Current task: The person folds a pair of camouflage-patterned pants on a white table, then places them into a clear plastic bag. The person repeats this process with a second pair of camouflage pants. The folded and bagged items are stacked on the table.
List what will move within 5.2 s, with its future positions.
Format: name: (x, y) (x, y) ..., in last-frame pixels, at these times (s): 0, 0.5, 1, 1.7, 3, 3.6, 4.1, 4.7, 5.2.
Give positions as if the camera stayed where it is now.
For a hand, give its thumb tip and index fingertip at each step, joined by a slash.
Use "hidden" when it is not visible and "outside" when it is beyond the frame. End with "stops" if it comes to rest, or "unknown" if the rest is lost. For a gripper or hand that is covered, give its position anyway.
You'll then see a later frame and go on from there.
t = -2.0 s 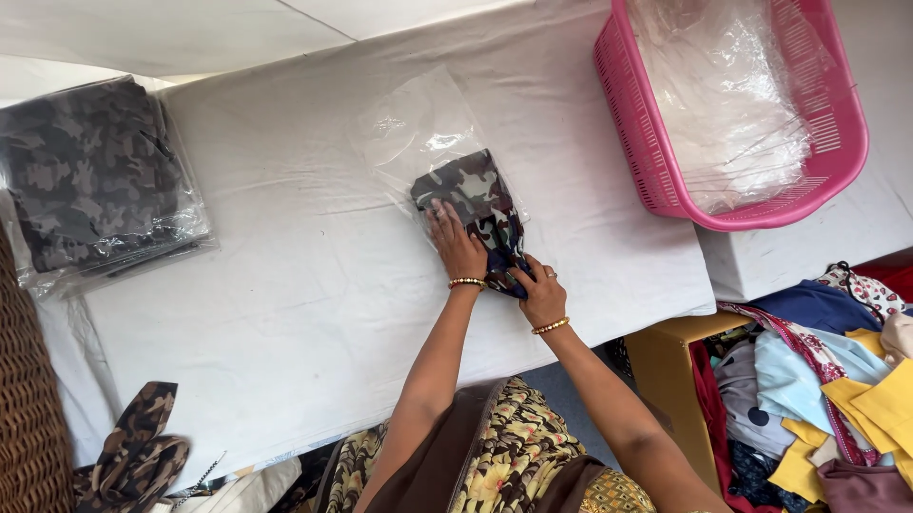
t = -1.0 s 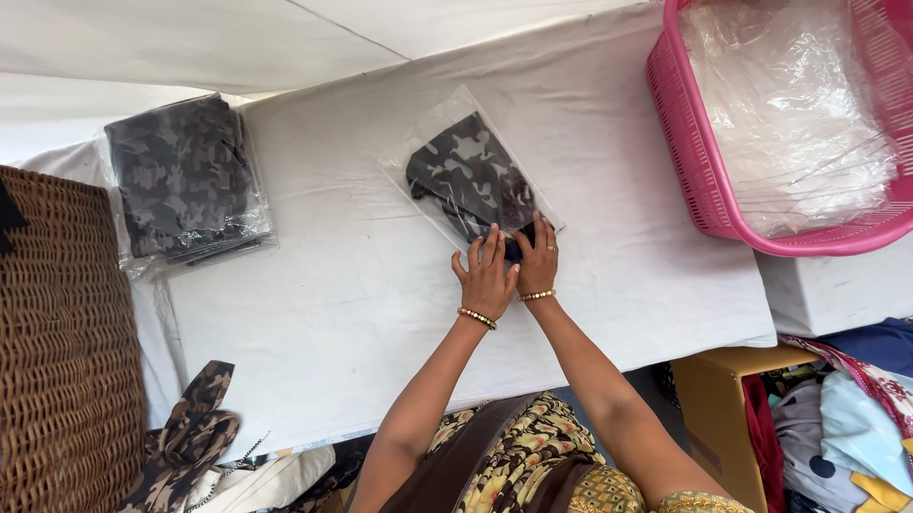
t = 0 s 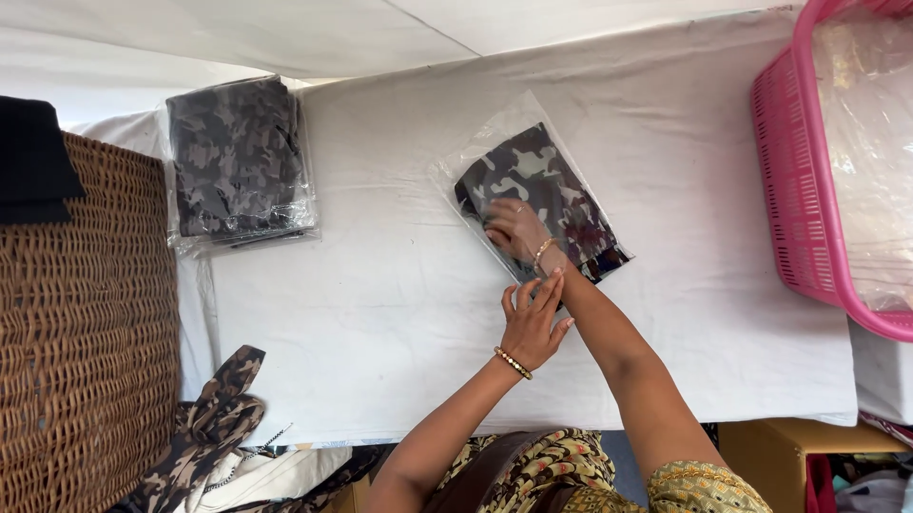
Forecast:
folded camouflage pants: (539, 204) (534, 199) (530, 199) (532, 196) (523, 187) (520, 171) stops
clear plastic bag: (531, 195) (525, 189) (522, 188) (530, 186) (529, 192) (524, 175) stops
left hand: (571, 316)/(557, 275) (568, 311)/(555, 271) (563, 310)/(553, 270) (564, 313)/(557, 276) (550, 329)/(540, 295) (548, 320)/(529, 287) (543, 319)/(527, 286) (545, 322)/(535, 293) (546, 321)/(538, 292)
right hand: (487, 237)/(483, 226) (479, 224)/(472, 207) (473, 222)/(456, 199) (491, 208)/(463, 190) (554, 277)/(545, 247) (480, 201)/(458, 186) (467, 176)/(465, 162) (464, 184)/(444, 174) (492, 199)/(486, 164)

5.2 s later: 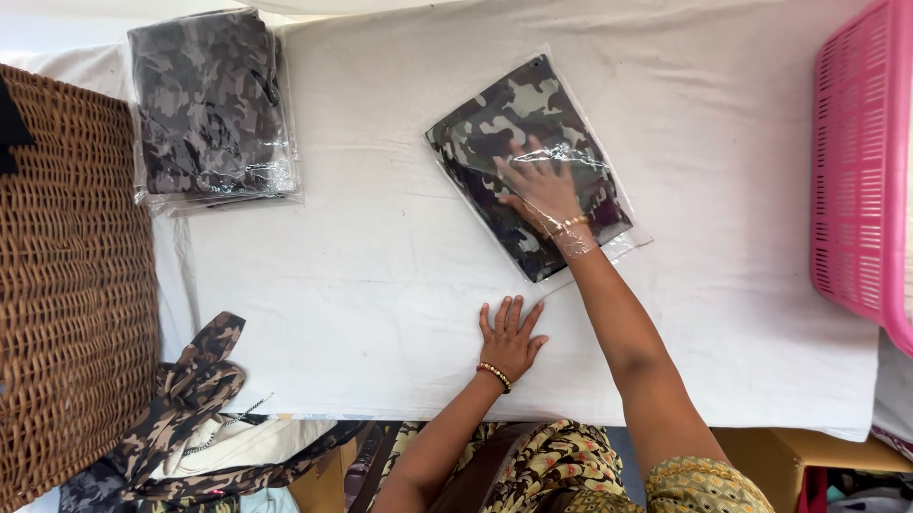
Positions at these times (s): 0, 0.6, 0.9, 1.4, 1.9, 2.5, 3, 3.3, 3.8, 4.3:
folded camouflage pants: (529, 167) (529, 204) (544, 236) (538, 247) (534, 247) (539, 246) (536, 247) (510, 330) (504, 334) (451, 310)
clear plastic bag: (534, 170) (532, 208) (545, 241) (539, 252) (534, 247) (539, 246) (536, 247) (510, 330) (504, 334) (451, 310)
left hand: (546, 335)/(541, 303) (528, 325)/(539, 306) (491, 333)/(499, 332) (487, 348)/(500, 343) (484, 369)/(503, 338) (503, 315)/(494, 320) (499, 306)/(492, 313) (458, 352)/(454, 339) (434, 274)/(442, 263) (398, 255)/(395, 247)
right hand: (501, 198)/(499, 157) (636, 264)/(644, 244) (624, 329)/(627, 311) (618, 349)/(591, 337) (601, 336)/(607, 337) (566, 346)/(565, 334) (585, 327)/(561, 316) (574, 363)/(560, 332) (521, 249)/(525, 234) (474, 243)/(473, 217)

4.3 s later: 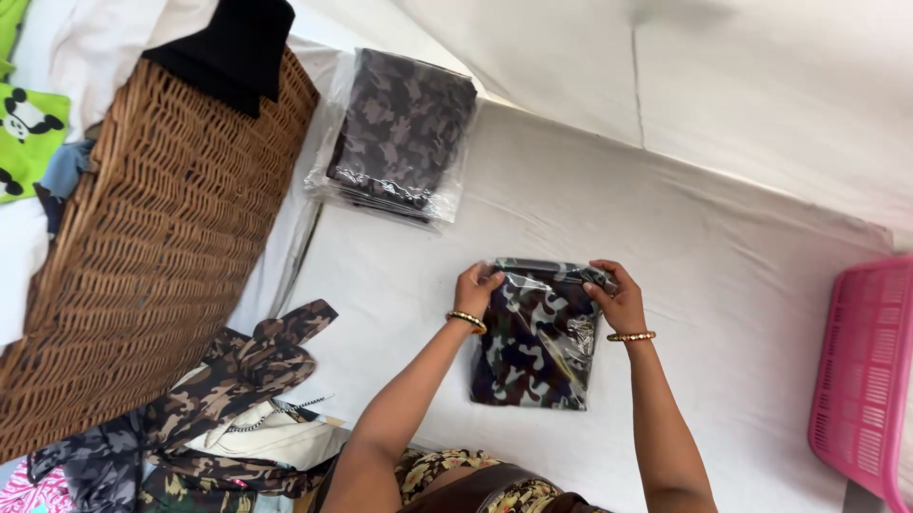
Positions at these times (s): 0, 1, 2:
folded camouflage pants: (538, 335) (400, 102) (400, 94)
clear plastic bag: (538, 335) (400, 102) (400, 94)
left hand: (502, 273)/(499, 267) (391, 174)/(425, 135) (402, 199)/(421, 141)
right hand: (585, 284)/(591, 262) (457, 53)/(478, 39) (444, 142)/(472, 126)

